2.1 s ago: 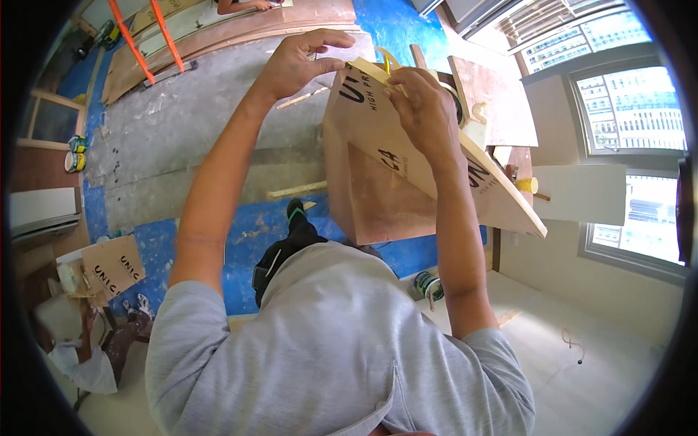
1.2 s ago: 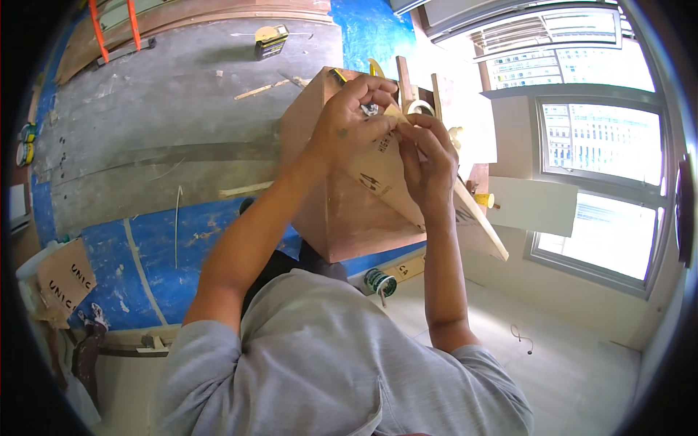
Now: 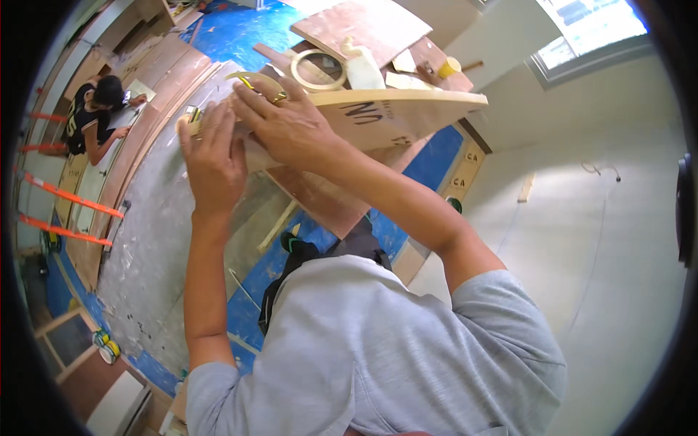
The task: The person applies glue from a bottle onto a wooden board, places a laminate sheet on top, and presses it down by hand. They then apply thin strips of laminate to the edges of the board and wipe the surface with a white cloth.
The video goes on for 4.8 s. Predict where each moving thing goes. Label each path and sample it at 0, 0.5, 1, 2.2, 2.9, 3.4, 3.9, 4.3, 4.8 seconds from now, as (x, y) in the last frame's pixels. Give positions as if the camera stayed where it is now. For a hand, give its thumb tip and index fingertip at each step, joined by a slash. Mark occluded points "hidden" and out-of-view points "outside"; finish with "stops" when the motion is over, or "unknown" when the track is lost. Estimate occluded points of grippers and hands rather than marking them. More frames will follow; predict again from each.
laminated wooden board: (340, 122) (335, 128) (368, 121) (416, 106) (371, 116) (359, 117) (356, 120) (347, 125) (344, 131)
left hand: (239, 139)/(235, 113) (236, 138)/(232, 111) (234, 135)/(221, 119) (432, 98)/(435, 75) (411, 63)/(408, 60) (315, 61)/(316, 55) (317, 65)/(312, 62) (285, 80)/(283, 71) (291, 98)/(294, 86)
right hand: (263, 132)/(246, 101) (362, 125)/(359, 90) (444, 121)/(440, 97) (454, 98)/(457, 82) (456, 65)/(454, 61) (460, 66)/(458, 61) (352, 72)/(353, 64) (338, 71)/(337, 64) (336, 89)/(331, 87)

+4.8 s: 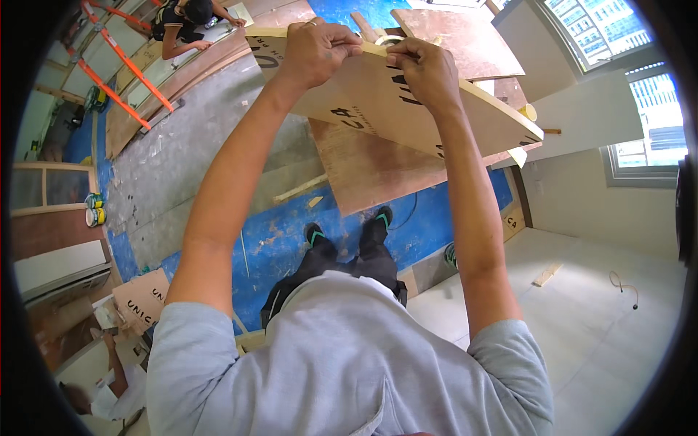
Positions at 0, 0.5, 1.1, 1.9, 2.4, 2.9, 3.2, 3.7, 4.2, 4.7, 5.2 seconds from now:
laminated wooden board: (387, 100) (380, 106) (353, 95) (342, 91) (352, 96) (378, 92) (375, 94) (396, 102) (430, 107) (414, 92) (402, 99)
left hand: (350, 50)/(358, 41) (302, 42)/(308, 36) (272, 36)/(270, 29) (240, 26)/(248, 12) (270, 29)/(261, 16) (254, 33)/(242, 23) (249, 35)/(236, 25) (265, 36)/(237, 12) (461, 80)/(456, 44) (492, 95)/(494, 55) (292, 21)/outside
right hand: (395, 57)/(392, 55) (332, 52)/(332, 45) (341, 46)/(343, 42) (301, 40)/(300, 37) (294, 32)/(305, 32) (341, 44)/(349, 44) (401, 62)/(414, 68) (476, 87)/(467, 80) (487, 89)/(483, 65) (496, 121)/(500, 110) (493, 137)/(502, 129)

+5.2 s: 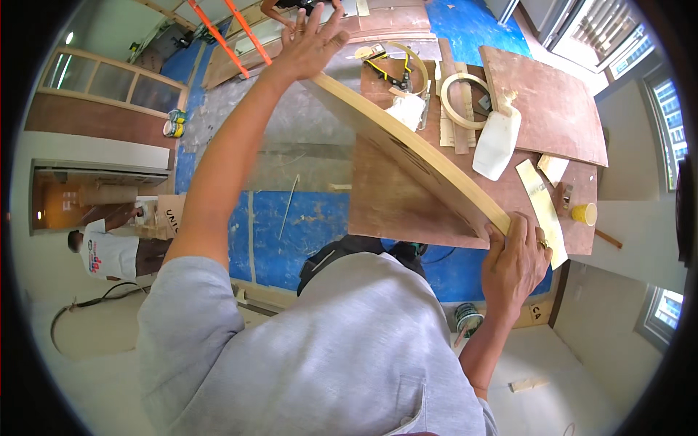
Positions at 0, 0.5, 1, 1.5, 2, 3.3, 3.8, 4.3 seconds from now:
laminated wooden board: (409, 153) (437, 173) (442, 195) (430, 186) (415, 170) (413, 174) (429, 190) (407, 171)
white cloth: (407, 111) (407, 111) (408, 116) (411, 123) (508, 181) (422, 132) (368, 63) (491, 166)
left hand: (342, 41)/(336, 13) (498, 202)/(531, 156) (392, 102)/(412, 112) (416, 113)/(429, 115) (523, 170)/(522, 157) (487, 135)/(501, 105) (369, 61)/(363, 48) (489, 154)/(485, 135)
right hand: (494, 229)/(509, 226) (485, 234)/(501, 221) (465, 253)/(492, 229) (466, 255)/(487, 231) (488, 229)/(502, 213) (498, 214)/(513, 200) (485, 224)/(502, 206) (492, 220)/(504, 205)

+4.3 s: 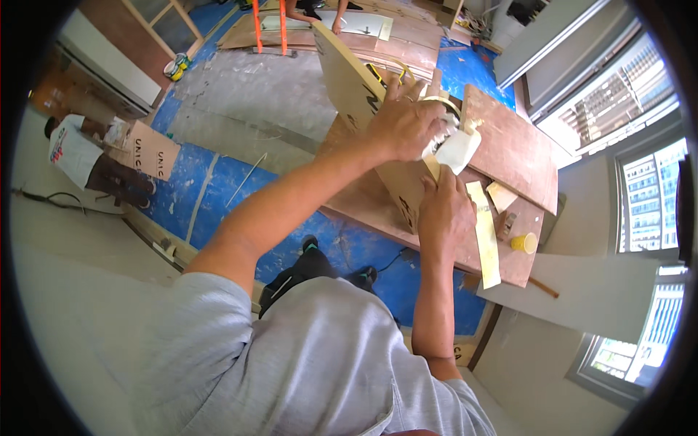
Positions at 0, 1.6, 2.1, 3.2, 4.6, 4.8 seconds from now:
laminated wooden board: (371, 120) (350, 109) (350, 109) (356, 114) (384, 124) (374, 132)
white cloth: (438, 131) (302, 133) (296, 93) (324, 37) (357, 79) (339, 80)
left hand: (439, 127)/(439, 116) (304, 130)/(313, 115) (314, 97)/(313, 83) (326, 24)/(321, 26) (369, 66)/(366, 58) (350, 62)/(346, 55)
right hand: (432, 178)/(444, 170) (374, 81)/(384, 62) (372, 72)/(385, 55) (361, 90)/(373, 80) (376, 107)/(395, 81) (435, 213)/(451, 183)

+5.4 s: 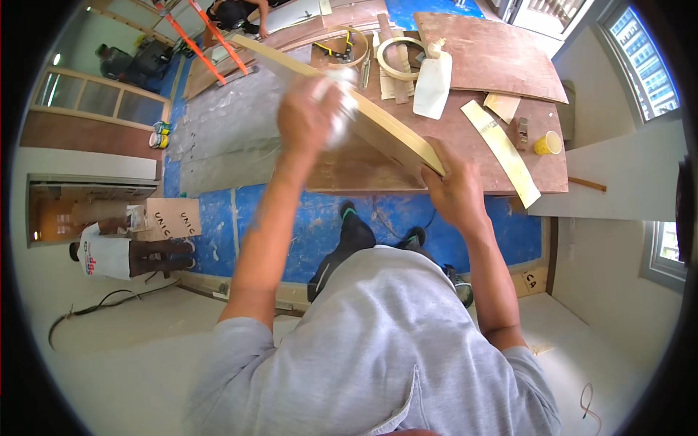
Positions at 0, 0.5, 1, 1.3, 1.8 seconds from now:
white cloth: (338, 104) (335, 111) (374, 138) (390, 151) (378, 184)
left hand: (339, 89)/(331, 81) (335, 94)/(330, 86) (375, 117)/(372, 106) (390, 129)/(389, 117) (371, 163)/(374, 141)
right hand: (424, 169)/(424, 140) (421, 170)/(424, 145) (415, 164)/(420, 140) (417, 164)/(422, 141) (407, 166)/(410, 139)

